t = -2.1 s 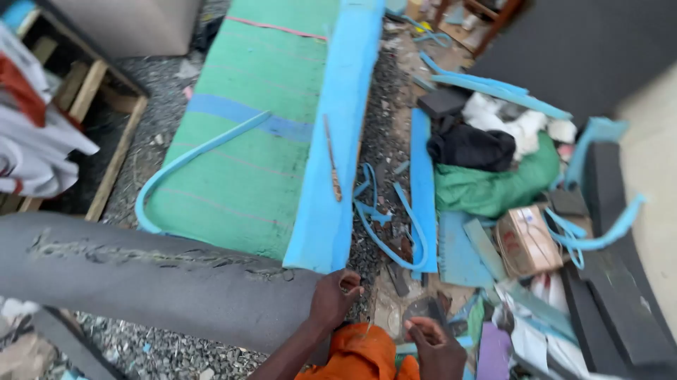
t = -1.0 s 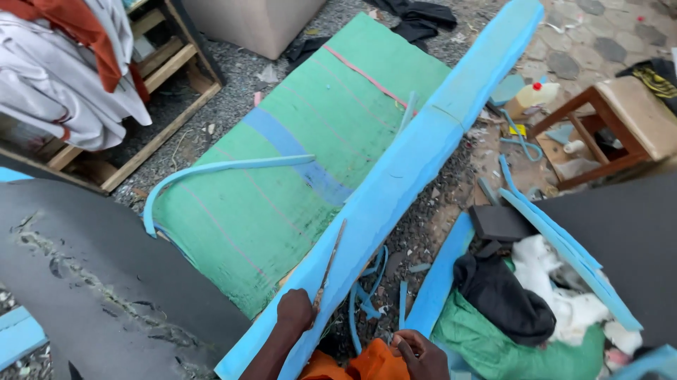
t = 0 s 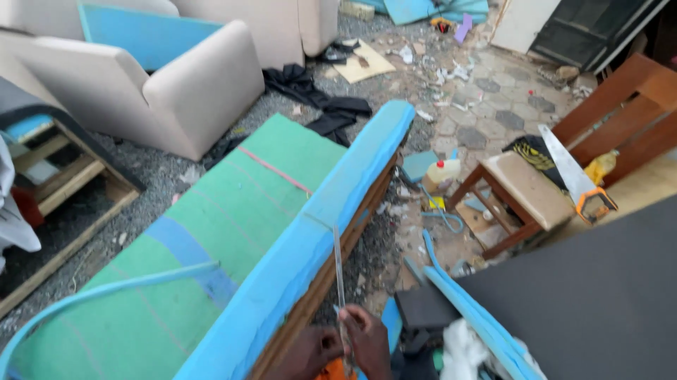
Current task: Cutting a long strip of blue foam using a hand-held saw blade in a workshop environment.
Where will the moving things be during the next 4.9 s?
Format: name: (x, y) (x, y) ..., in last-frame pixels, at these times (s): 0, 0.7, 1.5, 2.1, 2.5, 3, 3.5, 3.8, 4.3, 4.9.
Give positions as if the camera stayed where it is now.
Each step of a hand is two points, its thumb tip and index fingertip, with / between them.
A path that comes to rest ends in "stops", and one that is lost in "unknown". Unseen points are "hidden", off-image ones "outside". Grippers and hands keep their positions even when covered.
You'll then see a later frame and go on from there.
hand-held saw blade: (341, 290) (335, 202) (320, 182) (332, 192) (341, 116) (307, 70) (208, 330) (215, 345) (239, 317) (245, 294)
left hand: (352, 346)/(333, 356) (334, 208)/(336, 218) (303, 203)/(302, 210) (279, 233)/(279, 240) (265, 250)/(268, 255) (213, 341)/(217, 344) (216, 331)/(231, 327) (208, 346)/(216, 345) outside (198, 349)/(204, 353)

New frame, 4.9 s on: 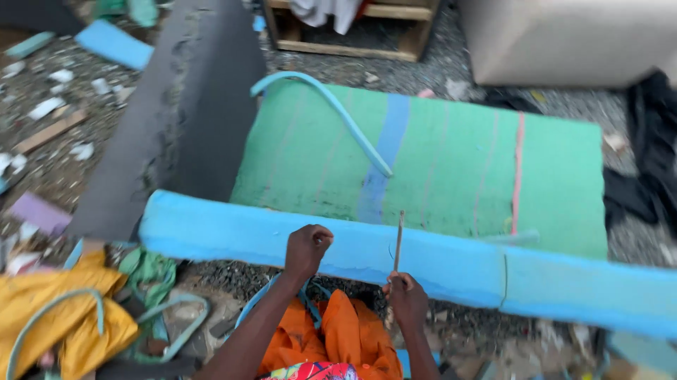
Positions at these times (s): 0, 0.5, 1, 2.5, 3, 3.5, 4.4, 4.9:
hand-held saw blade: (397, 259) (395, 289) (437, 293) (506, 269) (499, 262) (487, 270) (480, 259) (472, 260)
left hand: (331, 235)/(330, 238) (358, 237)/(359, 237) (427, 251)/(426, 250) (500, 249)/(494, 249) (502, 247)/(494, 248) (499, 243)/(493, 245) (507, 223)/(495, 220) (498, 221)/(506, 212)
right hand: (394, 274)/(386, 279) (382, 296)/(370, 302) (429, 300)/(416, 300) (508, 279)/(488, 282) (494, 274)/(480, 281) (487, 274)/(471, 284) (473, 267)/(460, 280) (467, 267)/(453, 276)

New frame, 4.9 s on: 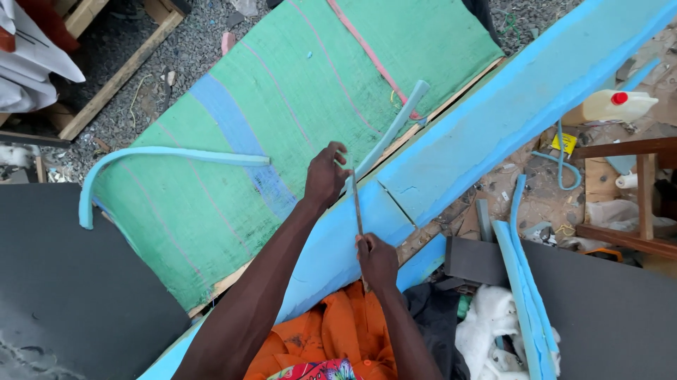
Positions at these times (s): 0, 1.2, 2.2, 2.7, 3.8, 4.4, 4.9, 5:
hand-held saw blade: (360, 224) (352, 265) (349, 252) (331, 274) (313, 271) (305, 269) (293, 294) (289, 308)
thin blue foam offcut: hidden hidden hidden hidden hidden (276, 273) (250, 301) (249, 300)
left hand: (347, 171)/(345, 156) (345, 213)/(343, 216) (344, 221)/(341, 223) (339, 215)/(334, 219) (319, 226)/(310, 238) (310, 221)/(300, 236) (298, 224)/(294, 239) (297, 223)/(296, 238)
right hand: (359, 239)/(357, 253) (351, 284)/(353, 301) (349, 263)/(348, 279) (329, 284)/(327, 302) (305, 302)/(303, 323) (301, 297)/(301, 319) (291, 316)/(291, 339) (285, 332)/(290, 355)

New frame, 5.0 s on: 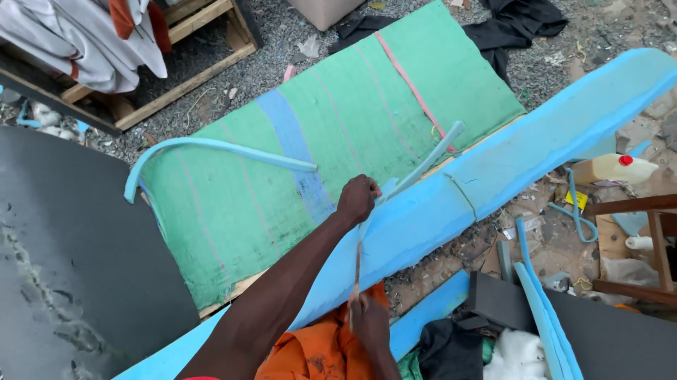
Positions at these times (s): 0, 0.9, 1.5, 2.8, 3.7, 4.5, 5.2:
hand-held saw blade: (358, 269) (344, 274) (336, 293) (330, 264) (322, 269) (318, 321) (313, 317)
thin blue foam offcut: (386, 190) (374, 179) hidden (366, 179) stops
left hand: (375, 190)/(373, 202) (369, 184)/(368, 196) (337, 231)/(336, 238) (315, 230)/(320, 239) (320, 254)/(317, 262) (308, 247)/(307, 256) (308, 242)/(309, 251)
right hand: (351, 292)/(354, 318) (343, 296)/(345, 318) (332, 316)/(332, 340) (329, 298)/(328, 323) (326, 297)/(325, 320) (318, 342)/(325, 371) (315, 336)/(322, 363)

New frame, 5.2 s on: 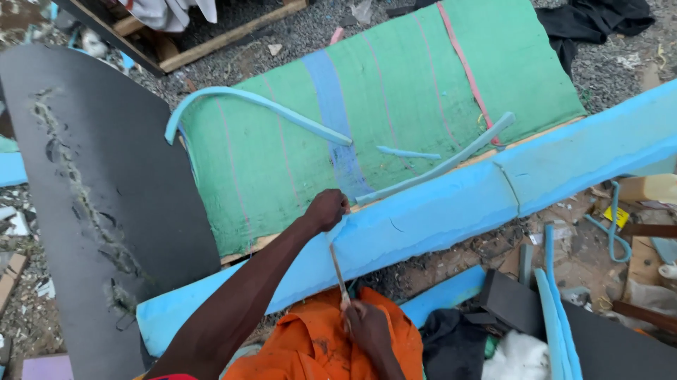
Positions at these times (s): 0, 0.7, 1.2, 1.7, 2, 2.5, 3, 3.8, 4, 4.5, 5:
hand-held saw blade: (341, 281) (334, 291) (325, 288) (296, 306) (304, 281) (301, 285) (295, 285) (283, 281) (272, 308) (260, 316) (254, 319)
short blue foam offcut: (337, 228) (332, 221) (343, 214) (355, 206) (343, 211) (331, 214) (323, 209) (318, 200) (317, 197) (332, 185) (332, 185)
left hand: (342, 209)/(342, 219) (346, 225)/(338, 217) (318, 232)/(316, 238) (324, 229)/(320, 237) (300, 228)/(301, 235) (299, 247)/(294, 257) (299, 248)/(299, 251) (298, 242)/(295, 247) (296, 241)/(294, 245) (292, 236)/(292, 242) (291, 234)/(290, 239)
right hand: (341, 299)/(344, 325) (339, 317)/(347, 337) (328, 318)/(323, 332) (292, 349)/(290, 364) (299, 310)/(296, 324) (295, 315)/(292, 332) (286, 321)/(283, 333) (278, 313)/(275, 334) (264, 334)/(260, 354) (251, 341)/(250, 362) (246, 349)/(247, 372)

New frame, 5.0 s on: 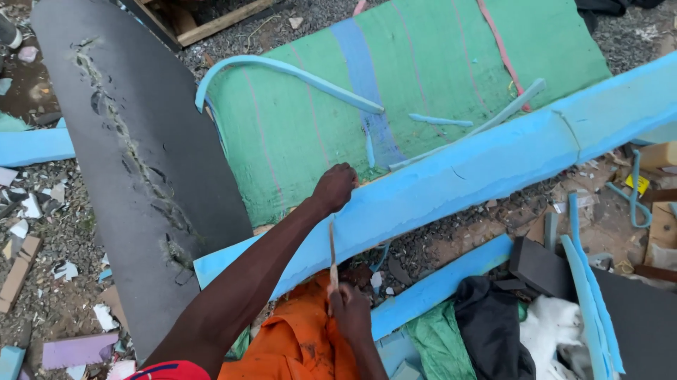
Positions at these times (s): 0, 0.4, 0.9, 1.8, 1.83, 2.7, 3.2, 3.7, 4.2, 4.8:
hand-held saw blade: (333, 260) (334, 253) (324, 252) (293, 282) (294, 283) (291, 259) (295, 252) (287, 263) (279, 277) (272, 293)
left hand: (354, 184)/(353, 189) (336, 208)/(333, 204) (318, 219)/(317, 223) (316, 208)/(306, 215) (316, 207)/(305, 214) (294, 199)/(292, 179) (296, 228)/(291, 235) (298, 229)/(297, 231) (295, 226)/(294, 229) (294, 218)/(292, 222)
right hand: (330, 288)/(332, 311) (332, 278)/(333, 300) (322, 284)/(315, 299) (278, 317)/(273, 341) (279, 315)/(274, 338) (282, 294)/(279, 311) (288, 291)/(288, 309) (282, 298)/(282, 321) (276, 302)/(274, 322) (267, 321)/(272, 343)

